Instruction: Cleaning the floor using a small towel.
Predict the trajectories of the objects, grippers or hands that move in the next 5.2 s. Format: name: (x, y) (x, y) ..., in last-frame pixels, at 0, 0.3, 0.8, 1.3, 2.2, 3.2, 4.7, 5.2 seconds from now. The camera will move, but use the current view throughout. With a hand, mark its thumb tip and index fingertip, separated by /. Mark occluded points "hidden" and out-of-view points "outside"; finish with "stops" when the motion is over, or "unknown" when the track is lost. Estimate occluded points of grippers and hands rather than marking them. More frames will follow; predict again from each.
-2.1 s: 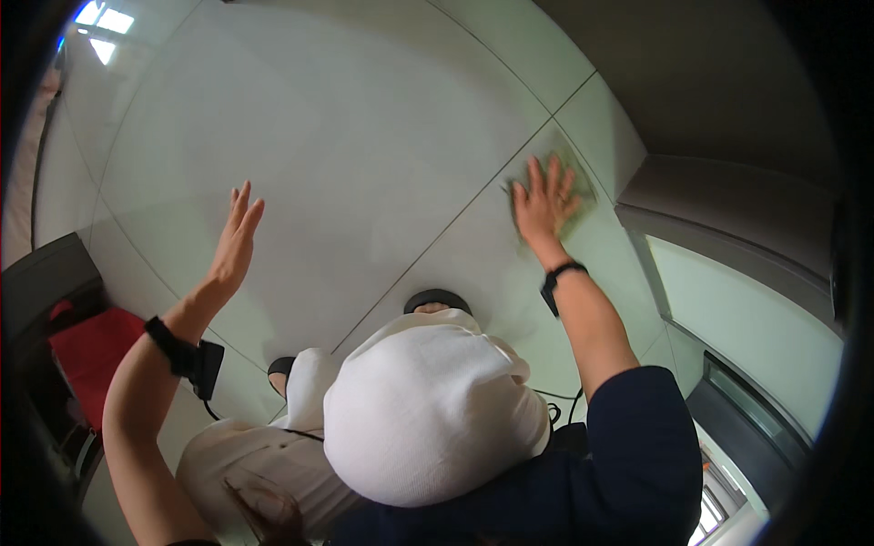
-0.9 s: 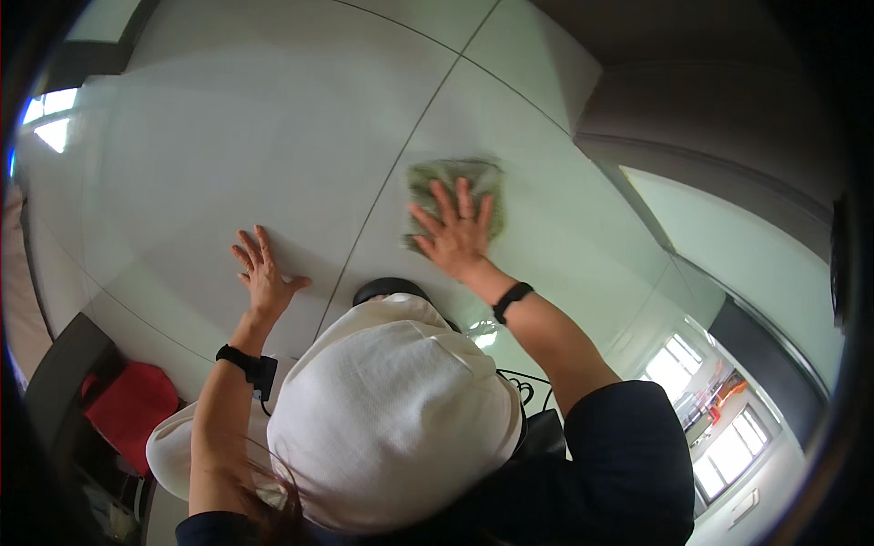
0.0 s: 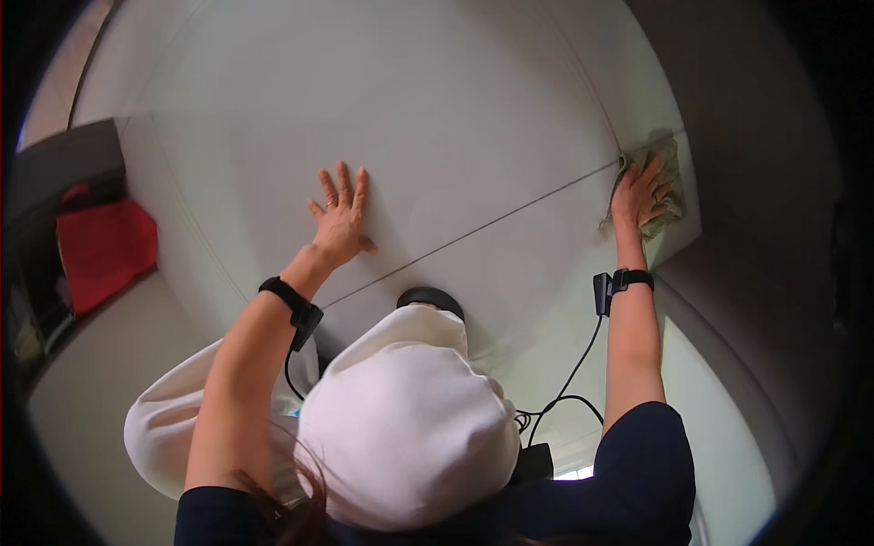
small green towel: (653, 188) (497, 126) (566, 146) (588, 138) (464, 174) (621, 187) (694, 238) (694, 238)
left hand: (367, 246)/(360, 167) (375, 244)/(367, 165) (343, 179)/(310, 152) (572, 171)/(568, 133) (495, 168)/(464, 154) (612, 195)/(606, 170) (780, 193)/(793, 171) (720, 169)/(734, 151)
right hand: (626, 159)/(654, 150) (457, 149)/(466, 105) (536, 149)/(551, 120) (592, 154)/(595, 122) (703, 232)/(709, 211) (603, 207)/(603, 178) (717, 445)/(716, 464) (709, 448)/(701, 470)

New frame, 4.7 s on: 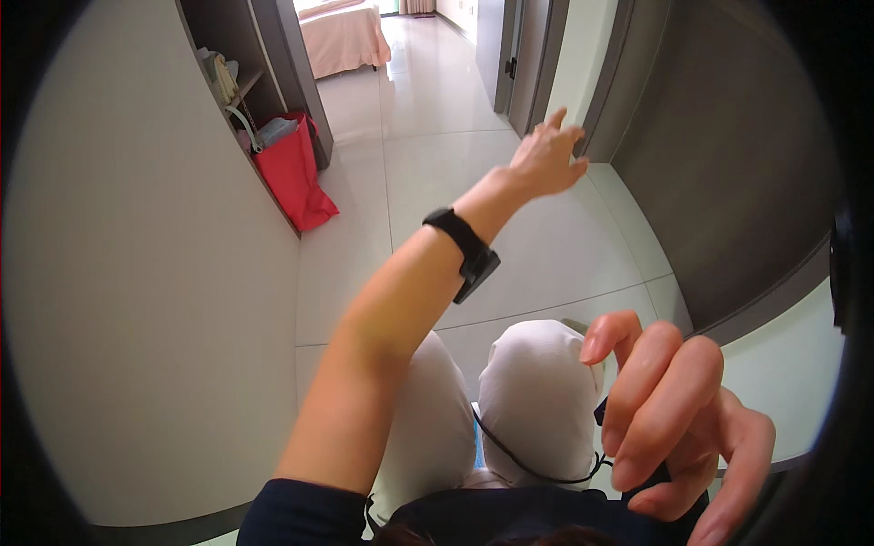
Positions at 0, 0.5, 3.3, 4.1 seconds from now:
small green towel: (575, 325) (575, 325) (575, 325) (676, 415)
left hand: (586, 160)/(582, 127) (540, 218)/(549, 193) unknown

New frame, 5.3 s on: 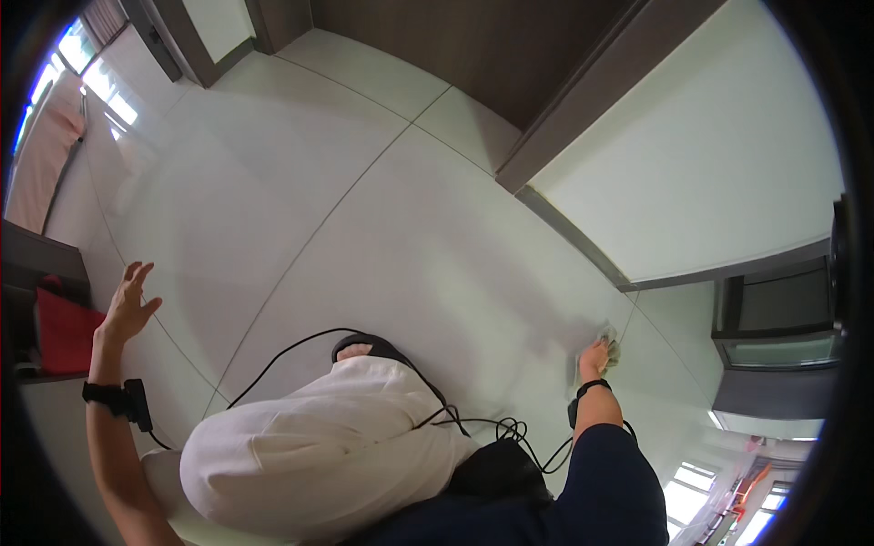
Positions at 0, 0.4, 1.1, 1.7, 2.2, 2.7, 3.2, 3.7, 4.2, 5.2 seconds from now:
small green towel: (599, 349) (408, 269) (579, 349) (329, 263) (319, 228) (306, 195) (212, 335) (178, 339) (191, 420) (188, 362)
left hand: (151, 304)/(148, 265) (152, 303)/(147, 262) (153, 309)/(144, 267) (169, 328)/(160, 292) (181, 347)/(173, 316) (199, 346)/(173, 320) (227, 325)/(197, 304) (184, 324)/(157, 317) (194, 413)/(175, 428) (223, 376)/(186, 348)
right hand: (587, 328)/(598, 317) (394, 289)/(389, 264) (581, 329)/(588, 328) (317, 300)/(304, 277) (313, 261)/(302, 239) (288, 225)/(289, 195) (251, 301)/(236, 291) (357, 249)/(354, 215) (335, 255)/(338, 217) (345, 305)/(361, 232)

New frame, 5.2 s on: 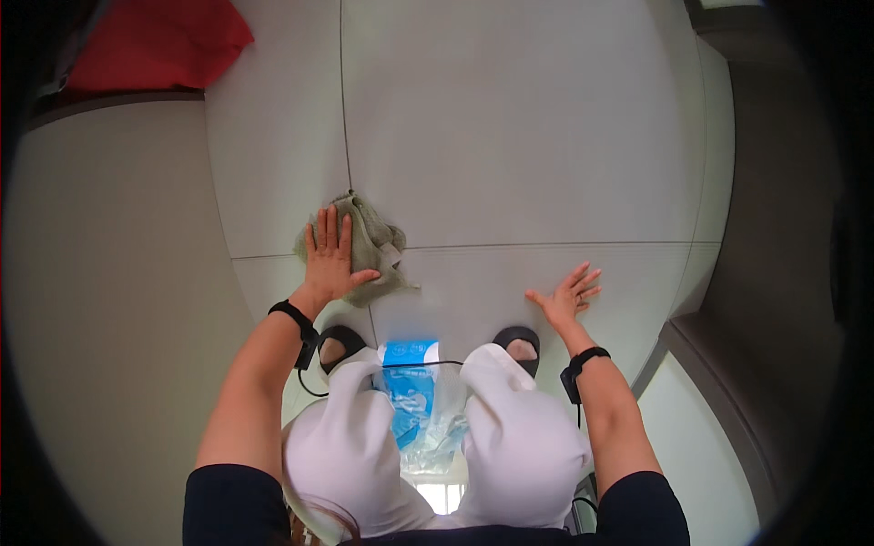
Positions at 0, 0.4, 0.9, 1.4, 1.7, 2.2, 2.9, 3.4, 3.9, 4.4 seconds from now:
small green towel: (355, 248) (368, 244) (449, 287) stops
blue and clear plastic bag: (421, 403) (421, 403) (421, 403) (421, 403) (421, 403) (421, 403) (409, 437) (381, 529) outside (85, 406)
left hand: (377, 272)/(345, 212) (398, 254)/(351, 208) (444, 332)/(410, 300) (397, 383)/(367, 361) (403, 436)/(375, 418) (412, 451)/(372, 425) (441, 478)/(421, 463) outside unknown
right hand: (527, 291)/(589, 262) (533, 287)/(591, 255) (529, 325)/(547, 289) (555, 350)/(565, 313) (550, 381)/(559, 343) (430, 436)/(429, 406) (461, 432)/(469, 428) (400, 454)/(405, 440) outside/(279, 534) (124, 473)/(125, 396)

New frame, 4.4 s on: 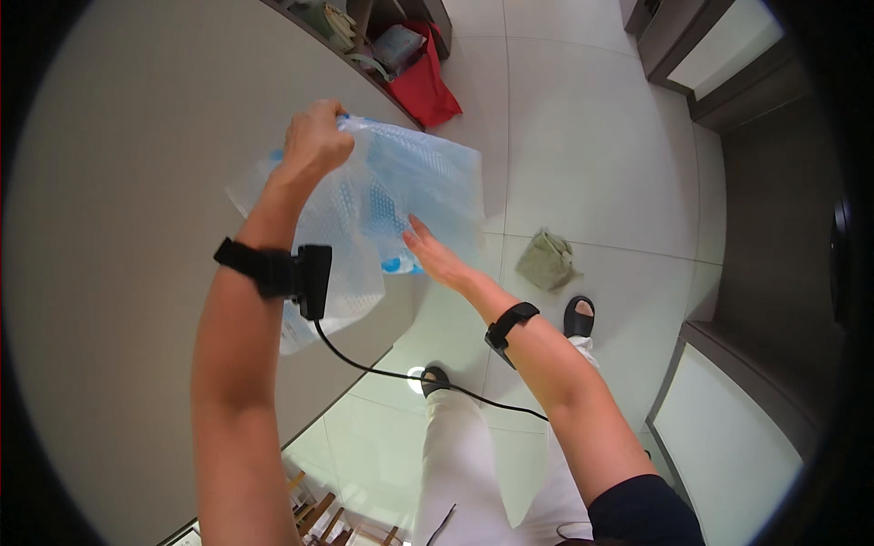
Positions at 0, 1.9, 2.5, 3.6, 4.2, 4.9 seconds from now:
small green towel: (548, 259) (548, 259) (549, 260) (573, 333) (629, 422) (573, 346)
blue and clear plastic bag: (371, 212) (427, 158) stops
left hand: (338, 128)/(341, 113) (482, 365)/(459, 330) (485, 348)/(472, 308) (470, 336)/(457, 297) (482, 342)/(469, 306) (480, 337)/(466, 302)
right hand: (407, 231)/(414, 215) (561, 333)/(578, 311) (526, 271)/(534, 250) (551, 332)/(564, 319) (627, 410)/(639, 413) (550, 345)/(566, 333)

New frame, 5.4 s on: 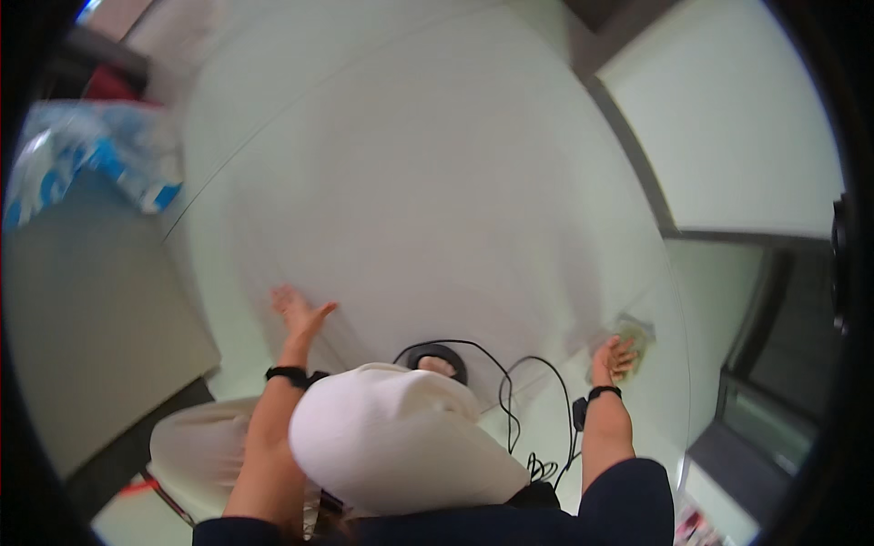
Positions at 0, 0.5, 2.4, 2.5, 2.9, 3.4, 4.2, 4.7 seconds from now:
small green towel: (625, 344) hidden (603, 306) (510, 261) (543, 173) (635, 367) (625, 395) (568, 334)
left hand: (336, 304)/(284, 282) (322, 334)/(265, 328) (342, 304)/(278, 288) (337, 309)/(274, 292) (315, 315)/(257, 293) (312, 312)/(264, 272) (324, 305)/(272, 270) (344, 329)/(277, 313)

